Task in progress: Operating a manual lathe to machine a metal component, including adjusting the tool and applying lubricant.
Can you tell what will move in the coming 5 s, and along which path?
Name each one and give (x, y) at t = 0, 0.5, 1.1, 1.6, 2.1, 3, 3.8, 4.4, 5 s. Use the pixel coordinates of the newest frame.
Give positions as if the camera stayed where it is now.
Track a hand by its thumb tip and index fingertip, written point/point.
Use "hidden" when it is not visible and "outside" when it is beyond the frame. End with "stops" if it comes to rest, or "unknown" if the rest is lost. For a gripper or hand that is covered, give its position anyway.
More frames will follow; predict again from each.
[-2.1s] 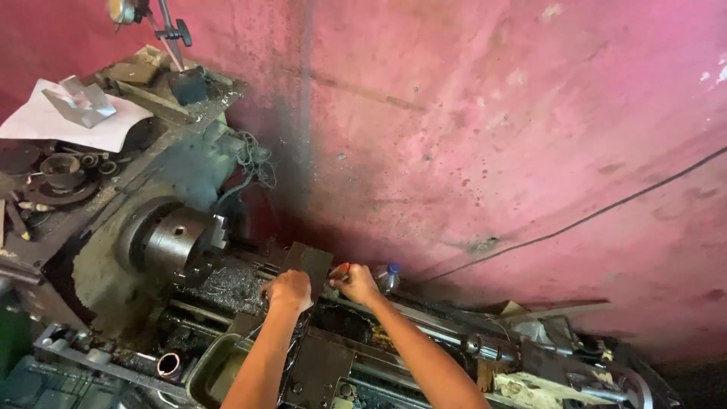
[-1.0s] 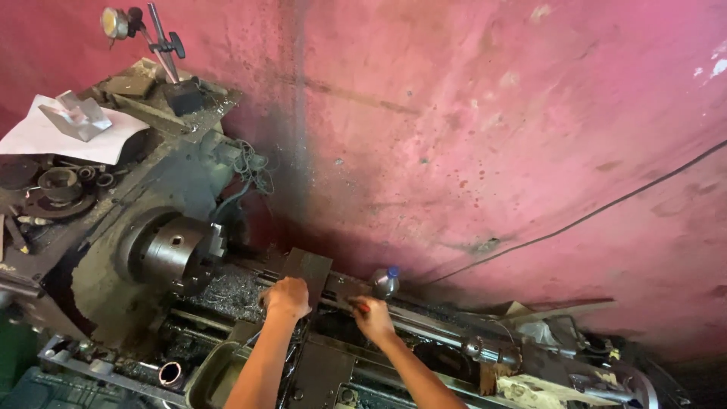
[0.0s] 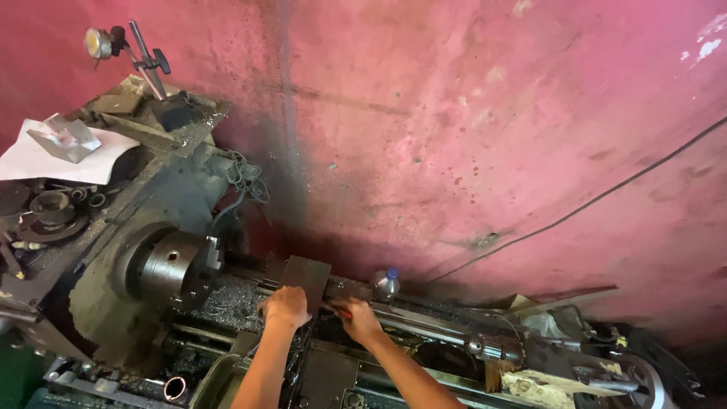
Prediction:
left hand: (308, 319)/(293, 310) (295, 305)/(292, 311) (292, 304)/(292, 311) (294, 308)/(292, 311) (308, 318)/(293, 306) stops
right hand: (337, 313)/(330, 301) (333, 308)/(331, 306) (328, 305)/(326, 303) (333, 307)/(333, 305) (346, 308)/(345, 311) (334, 307)/(321, 304) (334, 306)/(325, 304) (347, 309)/(344, 312) (354, 315)/(349, 320)

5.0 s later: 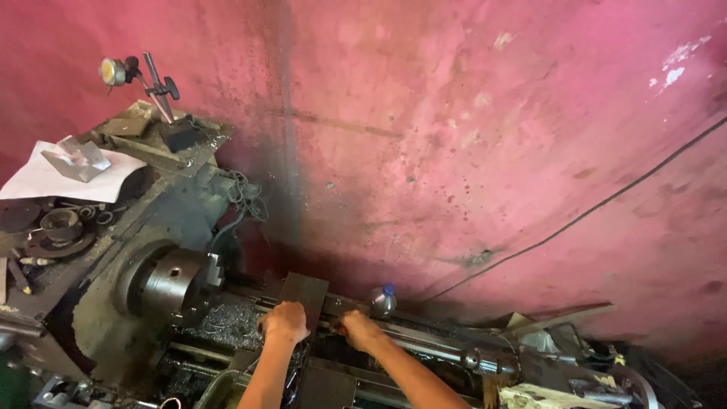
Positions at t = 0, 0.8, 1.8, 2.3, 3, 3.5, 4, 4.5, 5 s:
left hand: (307, 333)/(293, 322) (308, 333)/(295, 326) (306, 333)/(295, 326) (305, 331)/(295, 321) (304, 332)/(298, 325) (307, 333)/(298, 323) (297, 320)/(298, 325) (295, 323)/(298, 328) (292, 317)/(293, 321)
right hand: (353, 330)/(348, 335) (347, 329)/(336, 328) (337, 318)/(343, 325) (345, 323)/(344, 318) (331, 321)/(328, 319) (336, 321)/(336, 321) (327, 324)/(334, 326) (331, 316)/(335, 319) (326, 315)/(332, 314)

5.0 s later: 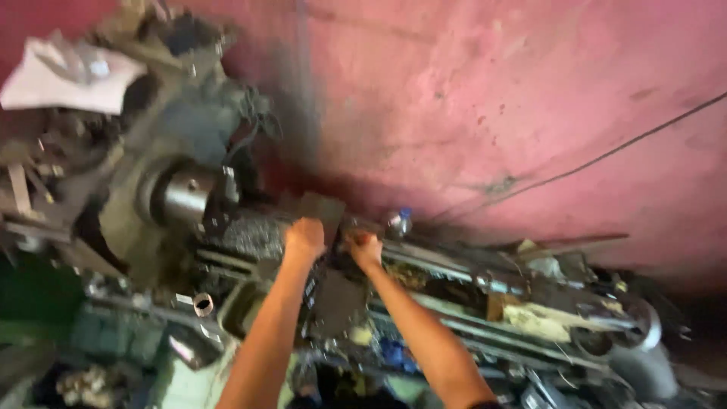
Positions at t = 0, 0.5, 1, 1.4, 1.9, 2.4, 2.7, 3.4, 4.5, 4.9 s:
small paintbrush with orange-red handle: (356, 240) (354, 240) (354, 238) (351, 238) (353, 240) (350, 240) (354, 240) (355, 232) (351, 220) (362, 221)
right hand: (344, 236)/(350, 236) (345, 238)/(346, 235) (345, 235)/(346, 234) (343, 235)/(345, 236) (347, 239)/(351, 238) (347, 241)/(353, 243) (348, 238)/(351, 237) (347, 229)/(349, 229) (349, 220)/(352, 223) (355, 217)/(356, 216)

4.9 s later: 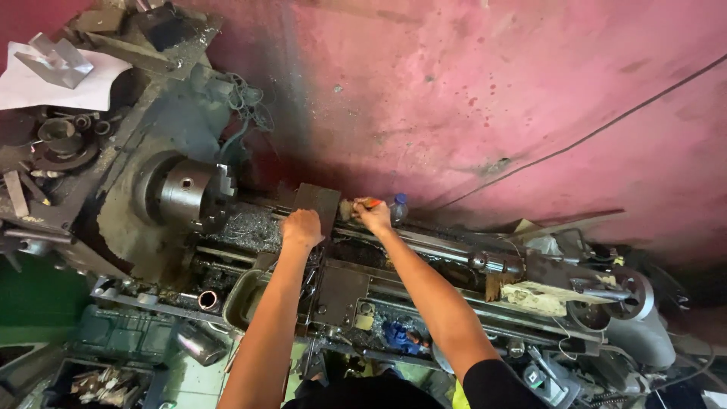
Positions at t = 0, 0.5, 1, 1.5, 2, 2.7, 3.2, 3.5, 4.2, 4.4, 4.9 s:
small paintbrush with orange-red handle: (360, 207) (350, 198) (364, 204) (361, 206) (363, 207) (372, 208) (371, 216) (365, 225) (395, 227) (403, 226) (408, 225)
right hand: (352, 203)/(353, 202) (347, 194)/(351, 196) (362, 201)/(363, 205) (355, 209)/(365, 210) (358, 209)/(368, 208) (367, 205)/(373, 207) (364, 216)/(371, 218) (358, 225)/(358, 221) (389, 227)/(393, 230) (394, 223)/(398, 223) (403, 224)/(409, 227)

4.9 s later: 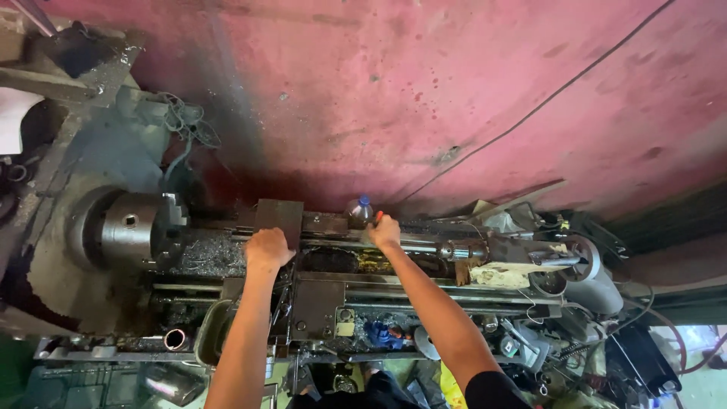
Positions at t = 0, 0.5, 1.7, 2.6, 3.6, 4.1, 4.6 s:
small paintbrush with orange-red handle: (374, 224) (368, 227) (367, 226) (367, 227) (360, 229) (369, 228) (378, 229)
left hand: (284, 251)/(275, 246) (286, 254)/(276, 247) (339, 311)/(335, 286) (331, 297)/(333, 288) (328, 298)/(332, 285) (322, 297)/(327, 285) (322, 295)/(327, 283)
right hand: (368, 224)/(375, 226) (359, 229)/(368, 229) (361, 233)/(367, 232) (361, 232)/(368, 232) (354, 233)/(358, 231) (364, 232)/(366, 229) (372, 229)/(375, 228)

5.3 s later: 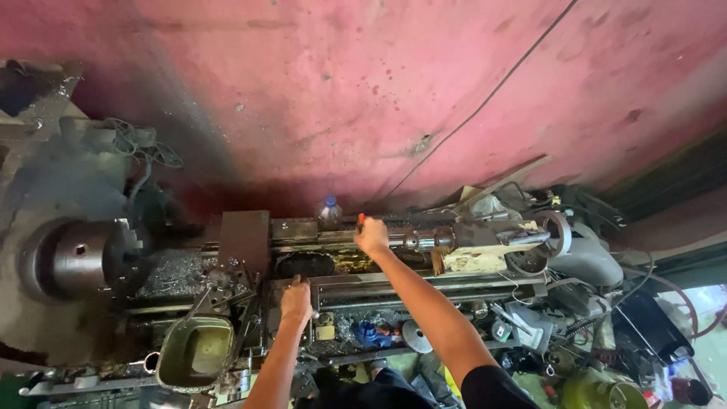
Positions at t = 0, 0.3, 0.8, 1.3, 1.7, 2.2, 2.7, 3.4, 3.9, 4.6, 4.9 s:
small paintbrush with orange-red handle: (360, 226) (355, 232) (358, 242) (437, 281) (484, 282) (485, 279) (482, 278) (494, 281) (486, 281) (497, 284) (492, 285)
left hand: (303, 299)/(309, 285) (303, 300)/(307, 285) (308, 306)/(309, 282) (422, 248)/(414, 218) (443, 251)/(437, 225) (434, 253)/(429, 224) (445, 253)/(441, 232) (432, 250)/(431, 231) (435, 243)/(437, 228) (438, 249)/(441, 230) (437, 250)/(439, 231)
right hand: (356, 230)/(362, 229) (349, 232)/(351, 230) (355, 247)/(356, 244) (434, 281)/(437, 276) (482, 283)/(483, 283) (482, 279)/(483, 275) (476, 279)/(479, 276) (485, 278)/(489, 279) stops

